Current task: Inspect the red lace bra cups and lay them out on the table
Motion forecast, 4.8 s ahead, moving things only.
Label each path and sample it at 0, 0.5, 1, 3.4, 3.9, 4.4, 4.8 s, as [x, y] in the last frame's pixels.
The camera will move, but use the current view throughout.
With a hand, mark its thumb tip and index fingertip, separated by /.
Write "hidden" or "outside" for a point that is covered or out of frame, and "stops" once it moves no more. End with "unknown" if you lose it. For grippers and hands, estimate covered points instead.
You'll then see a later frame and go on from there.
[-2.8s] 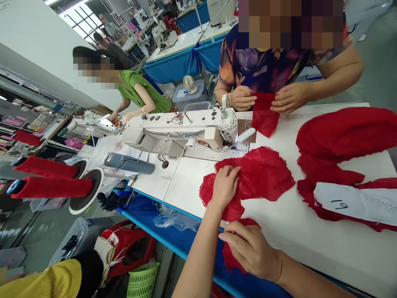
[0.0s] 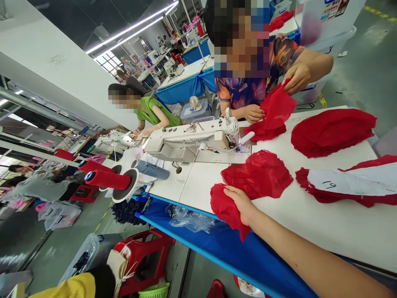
red lace bra cup: [230, 211] [223, 203] [208, 195] stops
right hand: [224, 188]/[218, 189] [245, 202]/[235, 196] [268, 207]/[261, 210] stops

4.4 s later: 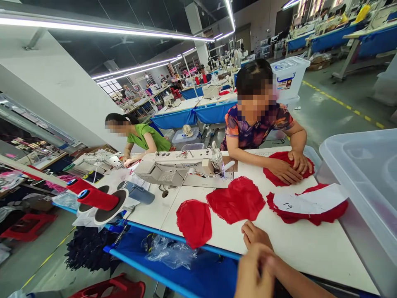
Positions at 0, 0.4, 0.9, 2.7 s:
spread pile of red lace cups: [236, 200] [236, 200] [236, 200] [245, 184]
left hand: [254, 256]/[262, 253] [219, 222]/[222, 220] [219, 220]/[220, 218] [257, 187]/[250, 176]

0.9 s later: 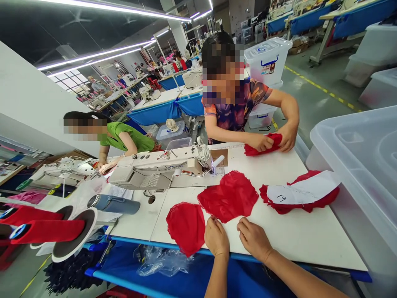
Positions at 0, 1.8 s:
spread pile of red lace cups: [228, 197] [236, 178]
left hand: [213, 220]/[214, 217] [250, 181]/[241, 170]

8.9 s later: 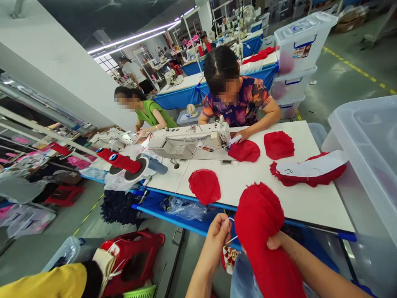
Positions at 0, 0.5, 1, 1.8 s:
long stack of red fabric pieces: [264, 236] [246, 224] [256, 207] [249, 203]
thin white tie band: [231, 236] [226, 217] [249, 201] [248, 191]
left hand: [232, 221]/[230, 231] [231, 229]/[231, 203] [245, 209]/[237, 196] unknown
right hand: [263, 244]/[246, 235] [250, 222]/[243, 207] [245, 200]/[246, 201] [260, 186]/[256, 197]

